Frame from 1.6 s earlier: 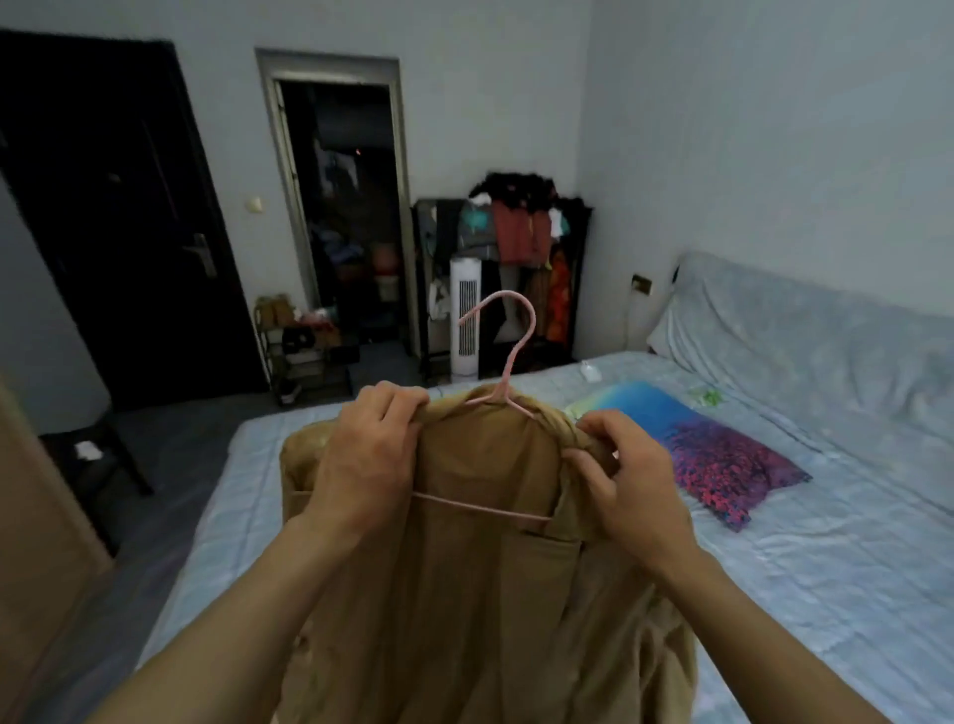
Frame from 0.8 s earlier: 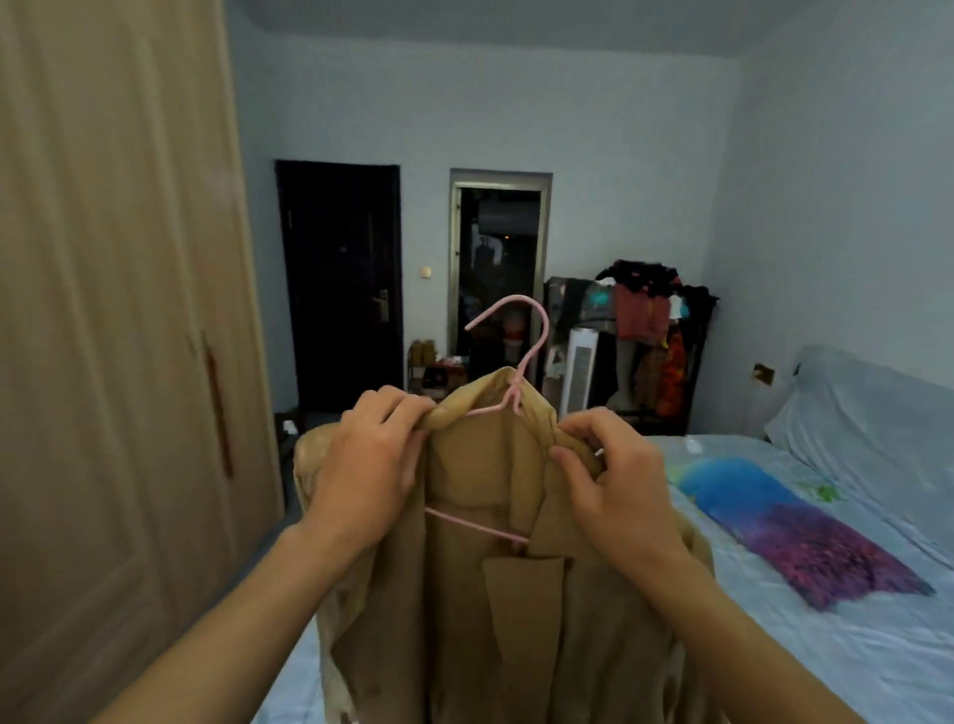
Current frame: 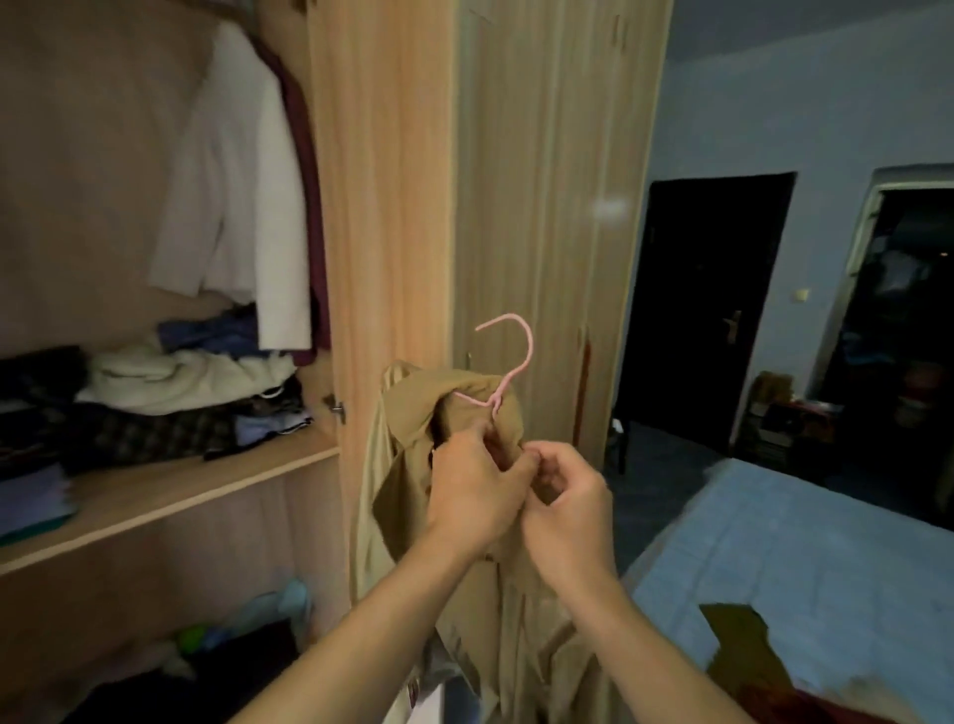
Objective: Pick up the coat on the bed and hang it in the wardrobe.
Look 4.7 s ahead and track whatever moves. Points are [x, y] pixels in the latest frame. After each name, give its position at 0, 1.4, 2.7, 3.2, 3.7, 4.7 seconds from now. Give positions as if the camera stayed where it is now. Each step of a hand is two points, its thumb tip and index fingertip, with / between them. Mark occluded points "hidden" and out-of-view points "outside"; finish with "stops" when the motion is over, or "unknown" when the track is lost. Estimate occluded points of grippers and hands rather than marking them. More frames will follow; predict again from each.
tan coat on pink hanger: [484, 575] [281, 349] outside outside [123, 183] outside
left hand: [538, 449]/[516, 456] [100, 380]/[113, 358] outside outside outside outside
right hand: [517, 480]/[513, 455] [286, 387]/[288, 381] [88, 318]/[98, 307] [140, 283]/[130, 271] [151, 197]/[149, 186] outside

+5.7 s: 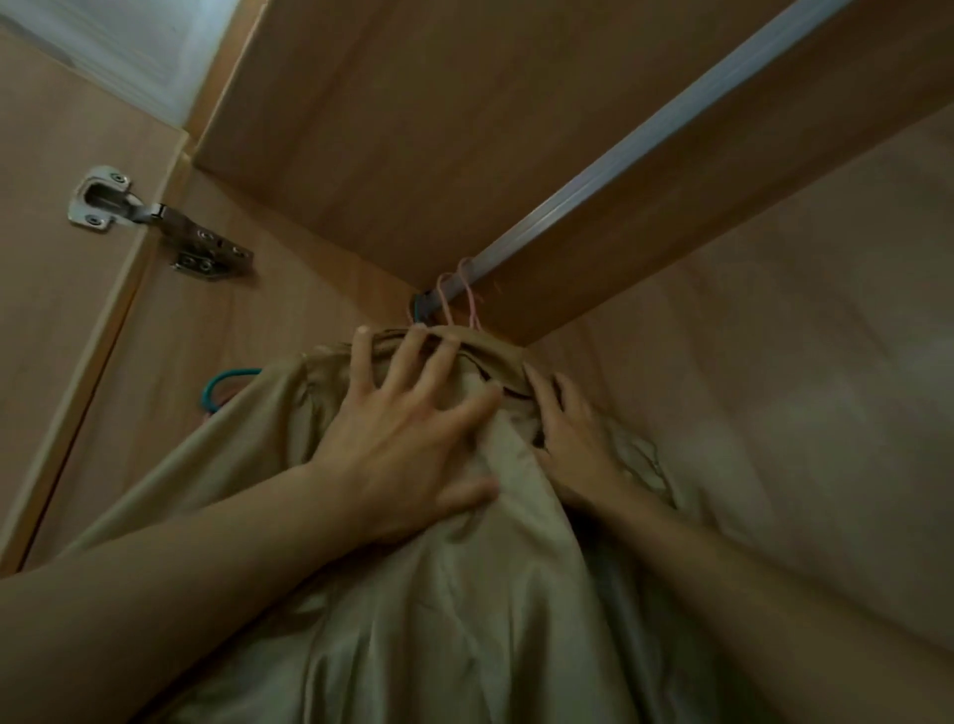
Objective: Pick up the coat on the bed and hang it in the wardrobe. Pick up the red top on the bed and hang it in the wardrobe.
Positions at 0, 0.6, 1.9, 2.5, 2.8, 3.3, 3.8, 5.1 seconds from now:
tan coat on pink hanger: [470, 567] [474, 709] hidden hidden hidden hidden hidden hidden
left hand: [502, 473]/[492, 380] outside/[471, 573] unknown
right hand: [496, 426]/[526, 365] [548, 657]/[561, 553] unknown

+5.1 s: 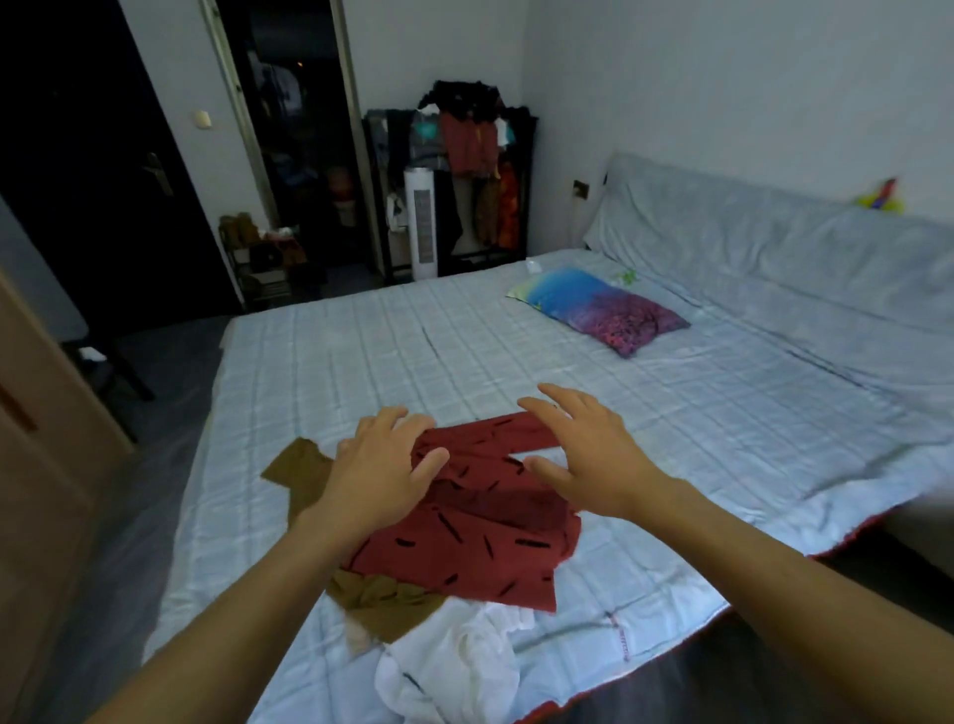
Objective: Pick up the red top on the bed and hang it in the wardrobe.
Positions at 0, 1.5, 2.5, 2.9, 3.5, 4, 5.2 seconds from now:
red top with black marks on orange hanger: [470, 522] [470, 522] [433, 528] [424, 502] [424, 379] [454, 248] hidden
left hand: [444, 448]/[436, 421] [358, 459]/[344, 463] [336, 510]/[324, 508] [333, 484]/[325, 473] [336, 332]/[332, 319] [349, 189]/[334, 183] unknown
right hand: [526, 456]/[522, 401] [417, 400]/[407, 393] [383, 462]/[370, 459] [381, 428]/[380, 425] [426, 291]/[426, 285] [456, 196]/[458, 190] unknown

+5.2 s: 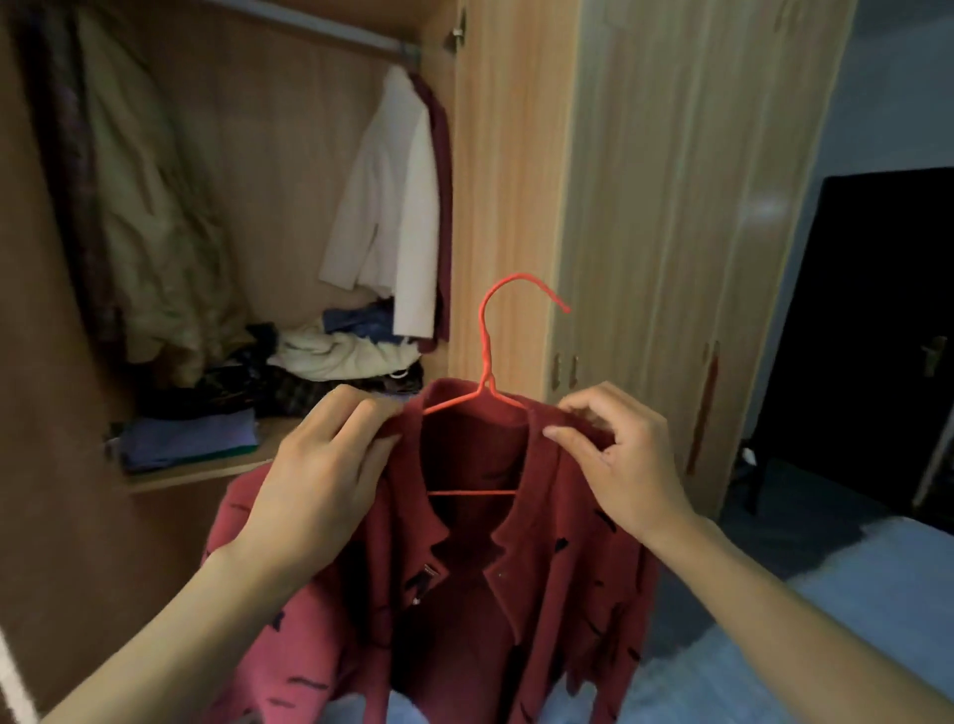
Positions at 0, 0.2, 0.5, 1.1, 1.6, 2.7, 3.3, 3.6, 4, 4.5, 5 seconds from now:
red top with black marks on orange hanger: [455, 582] [435, 531] [438, 474] [377, 448] [313, 440] [290, 359] [297, 288] [259, 243] [236, 213] [207, 167] [143, 123]
left hand: [390, 431]/[398, 410] [359, 405]/[366, 386] [347, 376]/[345, 364] [277, 364]/[278, 362] [231, 374]/[233, 376] [226, 308]/[228, 303] [234, 251]/[237, 246] [202, 184]/[202, 179] [192, 147]/[187, 143] [172, 74]/[173, 67] [135, 1]/outside
right hand: [549, 429]/[560, 420] [501, 402]/[511, 394] [462, 377]/[471, 368] [456, 398]/[460, 373] [430, 361]/[429, 362] [340, 307]/[335, 300] [342, 255]/[339, 250] [312, 196]/[309, 193] [276, 169]/[274, 169] [235, 101]/[236, 100] [183, 34]/[189, 37]

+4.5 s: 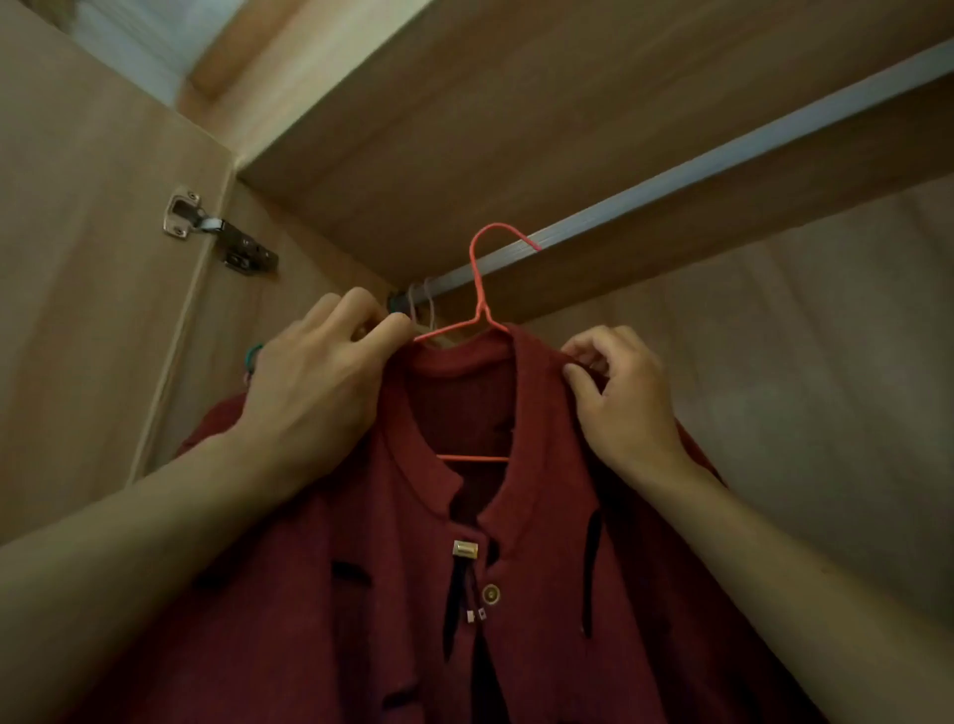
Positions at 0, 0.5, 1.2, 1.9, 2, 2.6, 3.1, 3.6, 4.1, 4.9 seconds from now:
red top with black marks on orange hanger: [455, 567] [406, 475] [394, 499] [381, 568] [380, 580] [346, 682] [346, 682] [346, 682] [346, 682] hidden
left hand: [383, 349]/[393, 336] [373, 268]/[380, 261] [387, 348]/[385, 342] [386, 533]/[372, 439] [394, 549]/[376, 452] outside/[406, 611] outside/[500, 686] outside unknown
right hand: [566, 367]/[560, 361] [500, 307]/[501, 304] [467, 379]/[465, 370] [428, 539]/[450, 484] [434, 555]/[452, 498] [489, 707]/[488, 631] outside/[587, 706] outside unknown

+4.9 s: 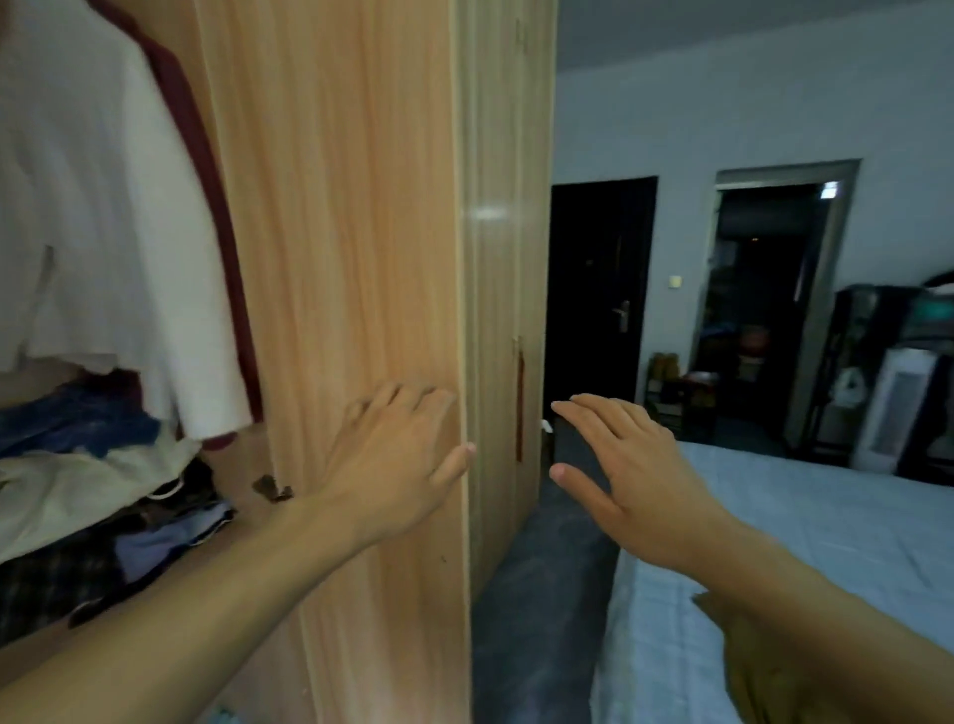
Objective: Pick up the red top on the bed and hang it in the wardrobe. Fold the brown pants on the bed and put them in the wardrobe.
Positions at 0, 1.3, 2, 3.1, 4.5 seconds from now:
brown pants: [768, 672] [768, 672] [768, 672] outside outside
left hand: [476, 440]/[457, 397] outside outside [934, 705]/[937, 700] [930, 640]/[898, 643]
right hand: [555, 462]/[555, 402] outside outside outside outside

